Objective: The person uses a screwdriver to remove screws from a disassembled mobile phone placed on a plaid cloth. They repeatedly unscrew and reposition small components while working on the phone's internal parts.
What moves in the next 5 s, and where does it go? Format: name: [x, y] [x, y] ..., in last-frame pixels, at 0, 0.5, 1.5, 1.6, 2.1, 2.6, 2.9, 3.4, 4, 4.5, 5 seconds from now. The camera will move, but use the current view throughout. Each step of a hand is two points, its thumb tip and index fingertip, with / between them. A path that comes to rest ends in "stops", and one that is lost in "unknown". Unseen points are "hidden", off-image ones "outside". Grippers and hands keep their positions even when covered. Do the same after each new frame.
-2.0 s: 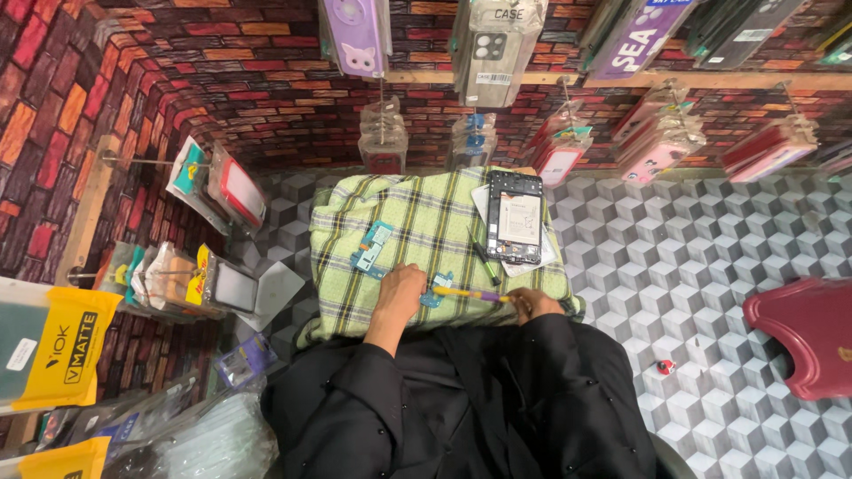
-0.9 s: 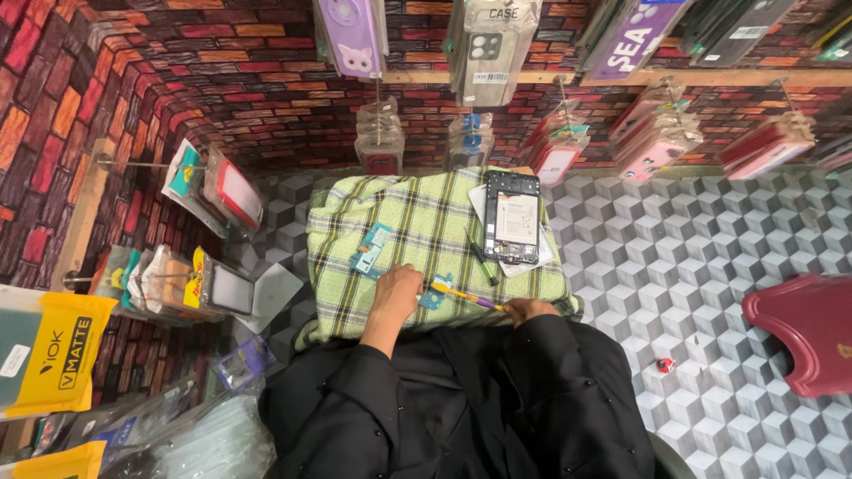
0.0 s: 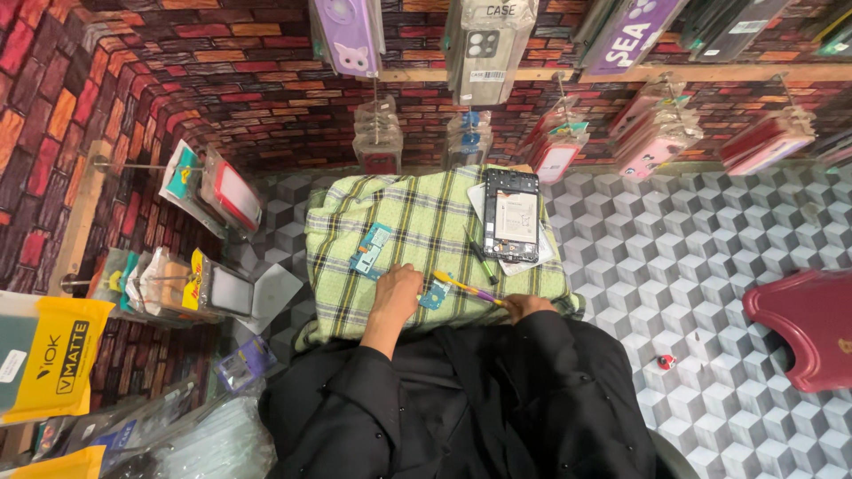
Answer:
teal phone circuit board: [379, 273] [379, 273] [376, 267] [376, 266] [398, 282] [406, 288] [405, 289] [416, 281] [423, 280] stops
yellow and purple toothbrush: [473, 290] [472, 290] [470, 293] [467, 301] [478, 274] [468, 282] [461, 291] [449, 317] [457, 310] [460, 301] [471, 288]
left hand: [411, 297]/[417, 291] [411, 296]/[417, 292] [397, 289]/[407, 284] [397, 290]/[407, 286] [419, 284]/[422, 271] [387, 299]/[381, 255] [383, 306]/[372, 253] [405, 300]/[375, 250] [404, 308]/[380, 249] [403, 309]/[409, 261] [406, 304]/[408, 272]
right hand: [504, 303]/[505, 301] [504, 303]/[506, 300] [506, 302]/[504, 299] [500, 305]/[501, 305] [513, 289]/[509, 277] [502, 309]/[496, 292] [491, 326]/[490, 315] [488, 346]/[483, 337] [485, 335]/[483, 315] [483, 329]/[483, 316] [487, 321]/[490, 311]

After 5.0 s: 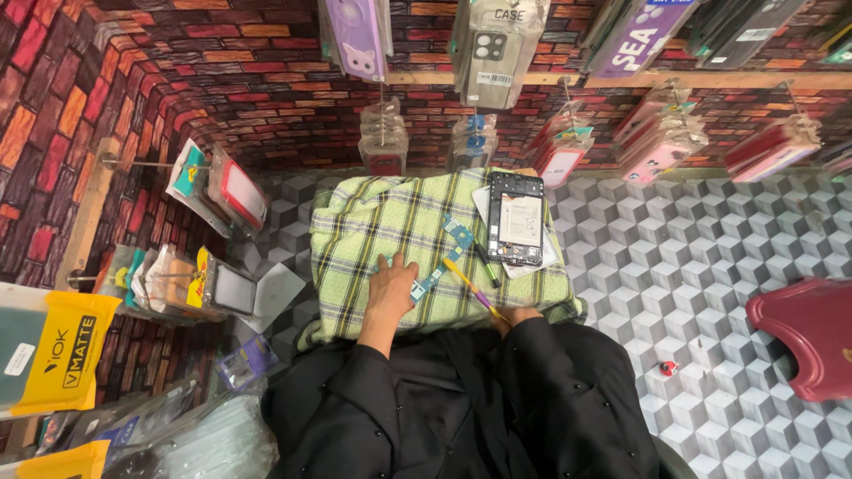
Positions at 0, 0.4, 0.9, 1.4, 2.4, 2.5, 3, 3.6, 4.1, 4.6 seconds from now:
teal phone circuit board: [430, 279] [429, 280] [408, 290] [413, 286] [407, 281] [407, 280] [389, 268] [402, 278] [393, 274] [392, 275]
yellow and purple toothbrush: [475, 290] [474, 291] [486, 266] [480, 260] [484, 267] [484, 267] [454, 267] [489, 265] stops
black and green precision screwdriver: [487, 266] [487, 266] [487, 266] [487, 266] [524, 280] [528, 272] [472, 297] [493, 287] [473, 296] [471, 296]
left hand: [410, 305]/[412, 274] [414, 304]/[409, 273] [386, 293]/[392, 261] [385, 287]/[414, 250] [409, 289]/[420, 286] [408, 290]/[420, 287] [408, 290]/[423, 286] [404, 290]/[419, 282] [430, 305]/[436, 288] [429, 303]/[438, 285]
right hand: [490, 324]/[494, 314] [495, 322]/[495, 311] [496, 302]/[502, 287] [479, 295]/[487, 275] [530, 286]/[531, 276] [533, 285]/[535, 275] [477, 306]/[475, 296] [496, 290]/[496, 282] [477, 302]/[477, 292] [477, 303]/[475, 295]

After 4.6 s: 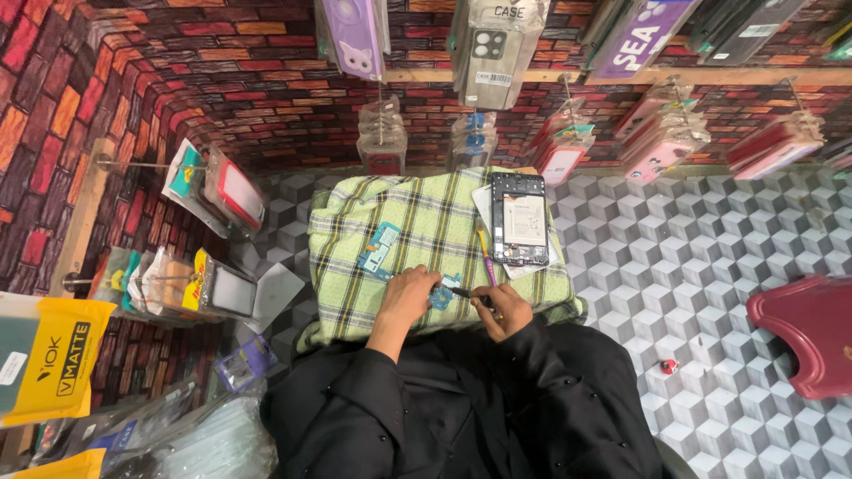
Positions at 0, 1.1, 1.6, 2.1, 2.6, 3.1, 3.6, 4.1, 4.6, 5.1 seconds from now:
black and green precision screwdriver: [470, 295] [455, 313] [467, 303] [466, 299] [464, 293] [465, 300] [455, 306] [483, 307] stops
left hand: [428, 302]/[436, 284] [427, 305]/[436, 282] [426, 305]/[443, 275] [422, 300]/[444, 277] [420, 300]/[445, 276] [420, 297]/[444, 276] [422, 301]/[444, 276] [426, 304]/[446, 273] [446, 314]/[449, 272] [441, 313]/[445, 283]
right hand: [476, 302]/[474, 293] [454, 321]/[455, 312] [468, 308]/[469, 298] [467, 304]/[470, 296] [463, 296]/[466, 289] [459, 300]/[463, 293] [463, 314]/[470, 312] [486, 315]/[492, 306] [478, 317]/[480, 306] [491, 318]/[490, 304]

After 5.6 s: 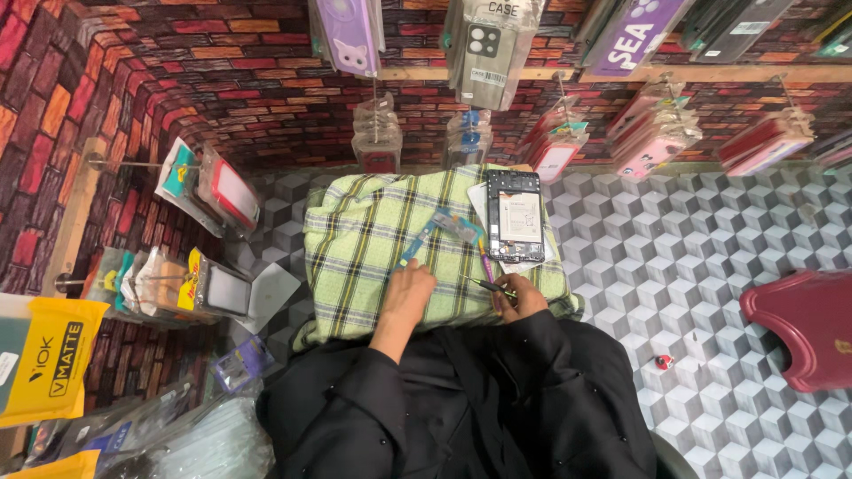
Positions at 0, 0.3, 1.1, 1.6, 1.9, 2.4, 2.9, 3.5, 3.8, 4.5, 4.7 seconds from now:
teal phone circuit board: [426, 234] [408, 242] [412, 253] [401, 256] [401, 260] [402, 259] [397, 260] [397, 261] [397, 261] [398, 266] [392, 272]
black and green precision screwdriver: [494, 289] [493, 286] [498, 284] [484, 286] [473, 290] [472, 292] [454, 309] [447, 306] [445, 302] [472, 288] [472, 287]
left hand: [413, 290]/[424, 285] [397, 289]/[402, 280] [371, 273]/[375, 240] [445, 302]/[449, 267] [440, 308]/[444, 290] [437, 308]/[435, 272] [436, 310]/[433, 255] [435, 309]/[432, 255] [435, 310]/[432, 255] [415, 293]/[432, 247] [410, 267]/[423, 254]
right hand: [499, 295]/[499, 283] [501, 296]/[499, 279] [494, 287]/[494, 273] [485, 288]/[482, 279] [478, 294]/[474, 284] [476, 296]/[472, 288] [455, 324]/[449, 313] [459, 334]/[444, 321] [467, 337]/[451, 326] [480, 309]/[472, 304] [474, 306]/[466, 300]

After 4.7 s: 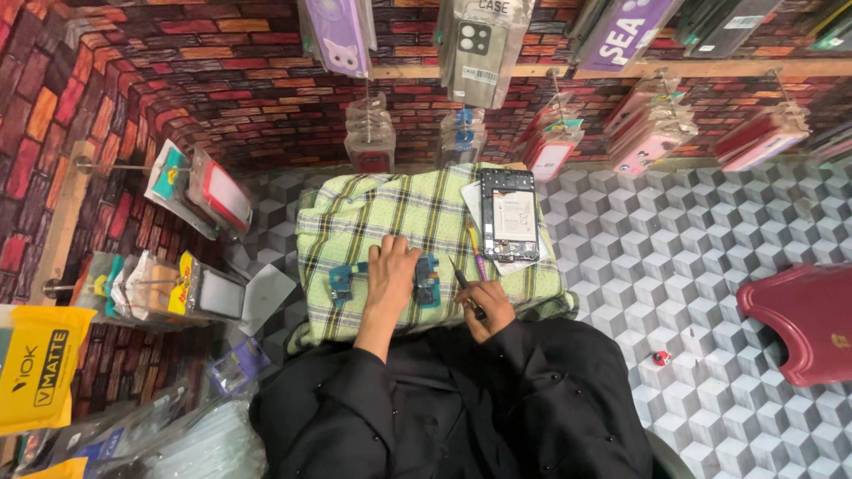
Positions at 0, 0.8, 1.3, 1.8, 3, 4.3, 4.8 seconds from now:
teal phone circuit board: [386, 271] [410, 256] [411, 256] [411, 255] [436, 264] [416, 281] [413, 283]
black and green precision screwdriver: [466, 286] [471, 298] [449, 303] [474, 306] [468, 292] hidden [473, 259]
left hand: [404, 267]/[417, 253] [423, 291]/[413, 265] [415, 288]/[410, 291] [425, 292]/[410, 283] [411, 293]/[418, 281] [392, 312]/[387, 253] [382, 307]/[380, 243]
right hand: [469, 305]/[461, 299] [473, 305]/[464, 291] [460, 310]/[456, 303] [482, 320]/[477, 306] [488, 310]/[473, 291] [475, 292]/[478, 257] [497, 292]/[499, 255]

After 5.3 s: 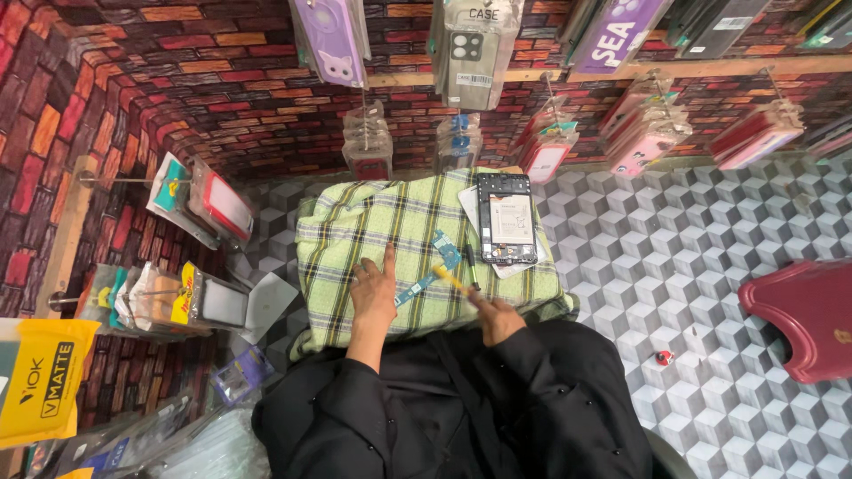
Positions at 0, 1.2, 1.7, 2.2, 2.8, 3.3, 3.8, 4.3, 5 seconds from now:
yellow and purple toothbrush: [462, 287] [440, 303] [463, 284] [471, 280] [429, 310] [433, 308] [461, 294] [439, 308] [442, 315]
left hand: [385, 306]/[387, 245] [382, 299]/[386, 246] [384, 300]/[386, 248] [386, 300]/[387, 248] [384, 299]/[388, 249] [389, 305]/[390, 251] [375, 298]/[381, 257] [393, 297]/[400, 287] [394, 298]/[402, 288]
right hand: [482, 315]/[470, 286] [462, 338]/[452, 307] [481, 319]/[475, 288] [487, 311]/[479, 281] [452, 336]/[435, 307] [461, 349]/[436, 308] [475, 317]/[468, 291] [460, 353]/[446, 311] [456, 321]/[451, 302]

